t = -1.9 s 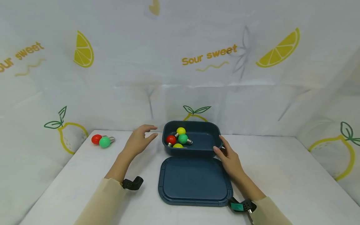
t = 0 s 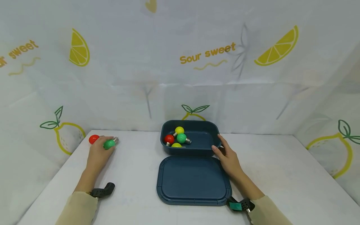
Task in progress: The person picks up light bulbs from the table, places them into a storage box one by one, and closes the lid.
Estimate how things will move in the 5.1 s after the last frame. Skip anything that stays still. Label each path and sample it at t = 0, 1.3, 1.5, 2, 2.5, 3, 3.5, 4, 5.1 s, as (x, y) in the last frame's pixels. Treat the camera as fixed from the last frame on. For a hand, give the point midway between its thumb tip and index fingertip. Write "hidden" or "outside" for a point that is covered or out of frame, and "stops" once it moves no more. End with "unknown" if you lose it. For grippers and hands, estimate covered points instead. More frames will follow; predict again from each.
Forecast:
green light bulb: (110, 144) (154, 122) (161, 122) (170, 128) (173, 134) (176, 137) stops
left hand: (116, 144) (158, 121) (165, 121) (175, 127) (180, 134) (182, 137) (182, 137) (180, 135) (134, 126)

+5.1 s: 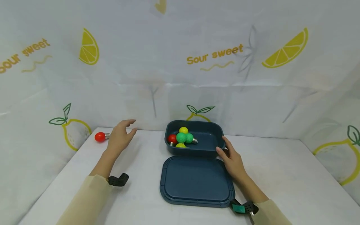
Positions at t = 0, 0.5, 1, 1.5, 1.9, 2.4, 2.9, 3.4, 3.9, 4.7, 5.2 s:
red light bulb: (101, 137) (102, 137) (103, 137) (104, 137) (106, 138) (122, 127) (152, 128) (176, 130) (190, 135) (194, 140) (193, 142)
left hand: (139, 125) (123, 127) (112, 129) (110, 137) (113, 138) (132, 125) (163, 125) (187, 129) (201, 137) (203, 143) (202, 144)

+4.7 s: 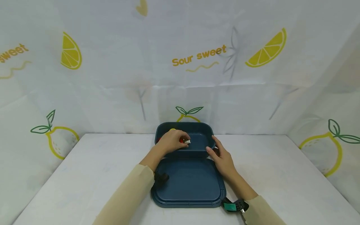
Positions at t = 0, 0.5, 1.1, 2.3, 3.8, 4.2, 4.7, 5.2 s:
dark blue box lid: (188, 182) (188, 182) (188, 182) (188, 182) (190, 178) (189, 174) (187, 139) (189, 114)
left hand: (194, 144) (192, 145) (193, 141) (149, 161) (163, 179) (157, 171) (141, 138) (131, 110)
right hand: (214, 142) (213, 142) (214, 142) (230, 167) (227, 177) (234, 173) (241, 146) (241, 103)

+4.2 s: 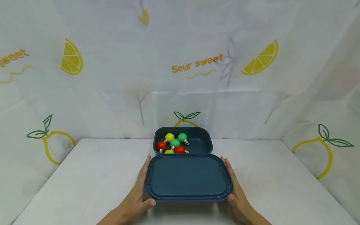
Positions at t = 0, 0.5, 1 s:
dark blue box lid: (188, 178) (187, 142) (189, 119)
left hand: (157, 175) (143, 141) (134, 115)
right hand: (232, 175) (239, 149) (238, 108)

